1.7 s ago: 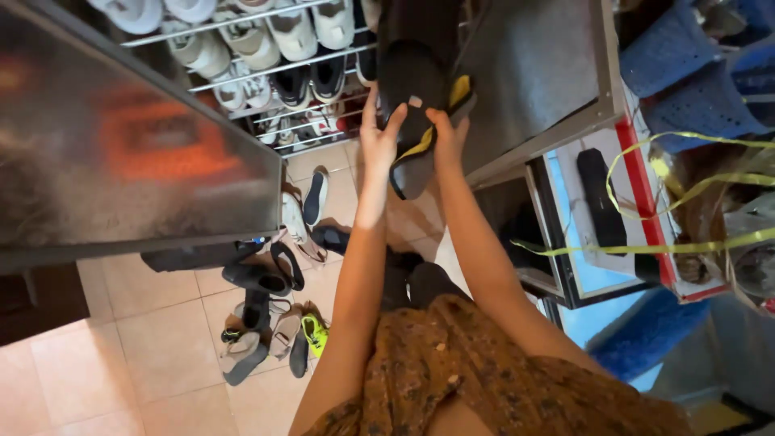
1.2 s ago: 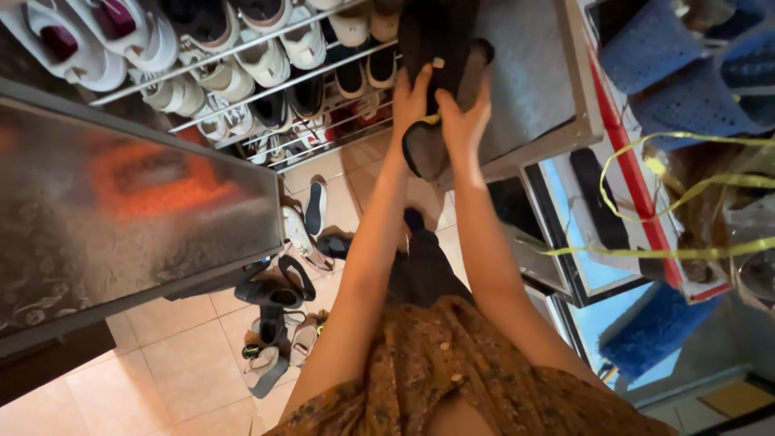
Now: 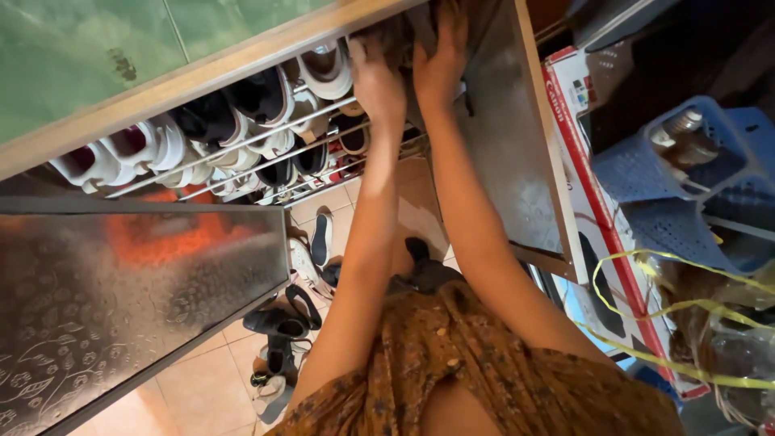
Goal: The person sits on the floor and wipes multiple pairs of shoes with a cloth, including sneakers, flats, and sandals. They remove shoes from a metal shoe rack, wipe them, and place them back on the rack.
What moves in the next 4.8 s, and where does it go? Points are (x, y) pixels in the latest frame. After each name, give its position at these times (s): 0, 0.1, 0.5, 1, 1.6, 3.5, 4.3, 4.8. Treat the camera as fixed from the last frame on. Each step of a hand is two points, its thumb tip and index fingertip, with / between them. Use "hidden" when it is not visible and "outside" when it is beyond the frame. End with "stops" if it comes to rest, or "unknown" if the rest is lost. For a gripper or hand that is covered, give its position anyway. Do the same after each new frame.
yellow and grey cloth: (423, 24) (421, 28) (440, 77) (425, 134) (438, 78) hidden (313, 327) (320, 337)
black leather ankle boot: (275, 322) (275, 322) (275, 322) (275, 322) (275, 322) (275, 322) (275, 322) (291, 329)
left hand: (383, 60)/(369, 30) (391, 52)/(382, 28) (411, 95)/(407, 61) (350, 164)/(332, 147) (380, 162)/(367, 142) outside (304, 386)/(298, 387) (311, 373)/(308, 373)
right hand: (419, 39)/outside (414, 43)/outside (433, 89)/(454, 56) (407, 133)/(438, 119) (425, 89)/(451, 70) unknown

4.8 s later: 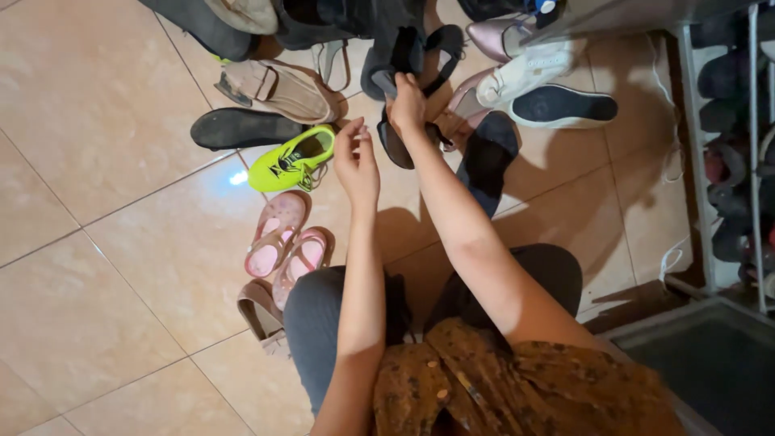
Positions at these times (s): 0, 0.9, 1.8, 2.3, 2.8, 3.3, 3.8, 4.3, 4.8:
yellow and grey cloth: (392, 121) (493, 156) (524, 63) (564, 19) (649, 169) (688, 254) (770, 207) outside outside
black leather ankle boot: (394, 51) outside (454, 144) (409, 14) (583, 4) outside outside outside outside
left hand: (363, 128)/(359, 117) (413, 89)/(392, 38) (472, 192)/(429, 118) (437, 143)/(420, 94) (615, 164)/(542, 74) outside outside outside outside
right hand: (384, 93)/(397, 70) (509, 139)/(542, 71) (500, 142)/(508, 138) (552, 70)/(546, 34) (621, 201)/(651, 136) (774, 211)/outside outside outside outside

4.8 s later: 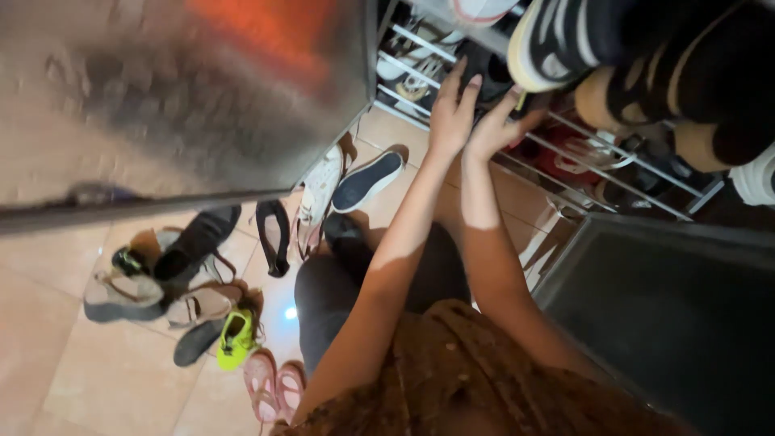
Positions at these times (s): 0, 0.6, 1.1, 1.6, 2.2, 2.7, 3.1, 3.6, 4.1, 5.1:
yellow and grey cloth: (523, 103) (289, 238) (178, 319) (183, 291) (179, 303) (160, 397) outside (149, 377) outside hidden
black leather ankle boot: (197, 243) (197, 243) (197, 243) (221, 236) (202, 254) (149, 273) (141, 316) (45, 415) (16, 397) hidden
left hand: (475, 78)/(462, 56) (231, 343)/(221, 324) (126, 402)/(120, 391) (111, 334)/(112, 325) (137, 313)/(136, 314) (134, 371)/(135, 337) outside/(124, 428) outside outside unknown
right hand: (520, 87)/(546, 86) (287, 253)/(307, 220) (170, 321)/(173, 292) (183, 298)/(169, 276) (175, 301)/(167, 292) (165, 386)/(136, 393) outside/(89, 416) (154, 374)/(187, 363) outside unknown

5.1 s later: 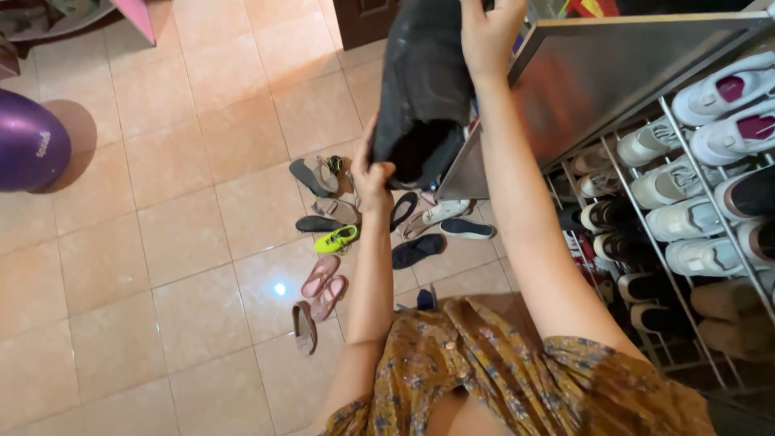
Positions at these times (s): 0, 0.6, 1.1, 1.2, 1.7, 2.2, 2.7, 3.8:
yellow and grey cloth: hidden (416, 73) (513, 143) (533, 170) (574, 239) (540, 231) (560, 217) (542, 206)
black leather ankle boot: (424, 85) (367, 80) (451, 118) (474, 138) (541, 206) (523, 206) (541, 204) hidden
left hand: (388, 169)/(375, 117) (367, 146)/(340, 109) (453, 189)/(430, 144) (474, 209)/(452, 163) (509, 243)/(503, 219) (499, 223)/(494, 212) (526, 214)/(508, 207) (524, 204)/(520, 194)

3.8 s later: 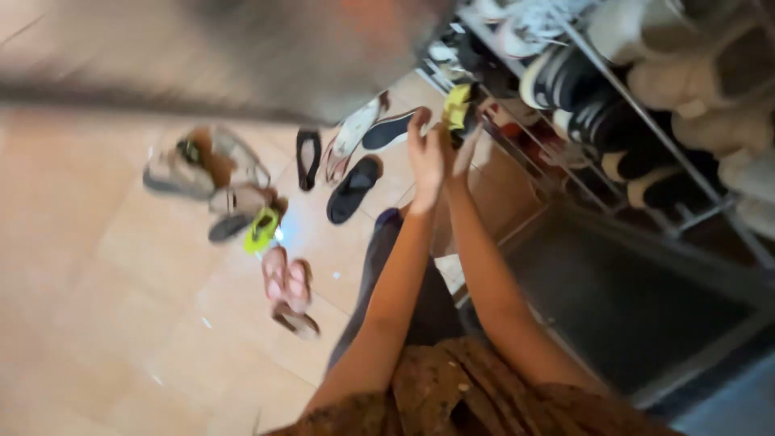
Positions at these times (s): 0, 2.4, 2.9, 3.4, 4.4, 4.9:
yellow and grey cloth: (460, 111) hidden (227, 188) (243, 185) (251, 161) (249, 216)
grey-beige flat shoe: (240, 155) hidden (232, 160) (221, 194) (233, 165) hidden
beige shoe with dark grey sole: (178, 174) hidden hidden hidden (199, 209) (206, 237)
left hand: (432, 125)/(420, 105) (213, 222)/(209, 219) (217, 216)/(215, 212) (219, 222)/(199, 214) (216, 207)/(214, 209) (223, 229)/(218, 237)

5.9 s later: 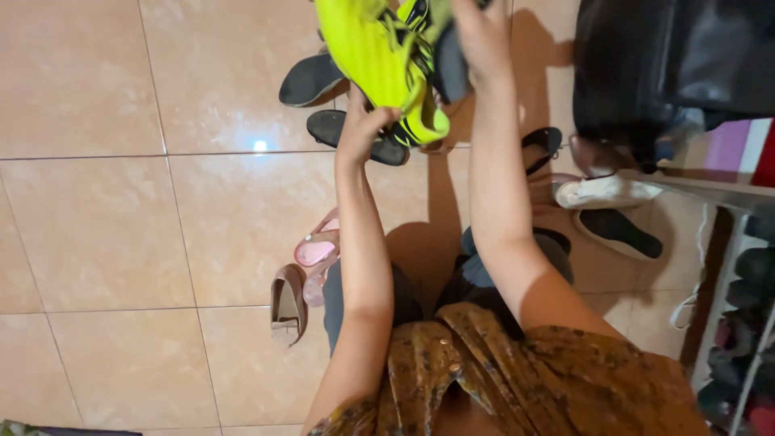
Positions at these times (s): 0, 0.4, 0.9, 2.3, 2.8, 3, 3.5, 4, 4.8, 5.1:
yellow and grey cloth: (451, 58) (304, 39) hidden hidden hidden hidden hidden hidden hidden hidden
neon yellow sneaker: (381, 61) outside hidden hidden hidden hidden hidden hidden hidden hidden
left hand: (391, 107)/(374, 57) (344, 70)/(338, 42) unknown
right hand: outside (323, 58)/(333, 12) unknown

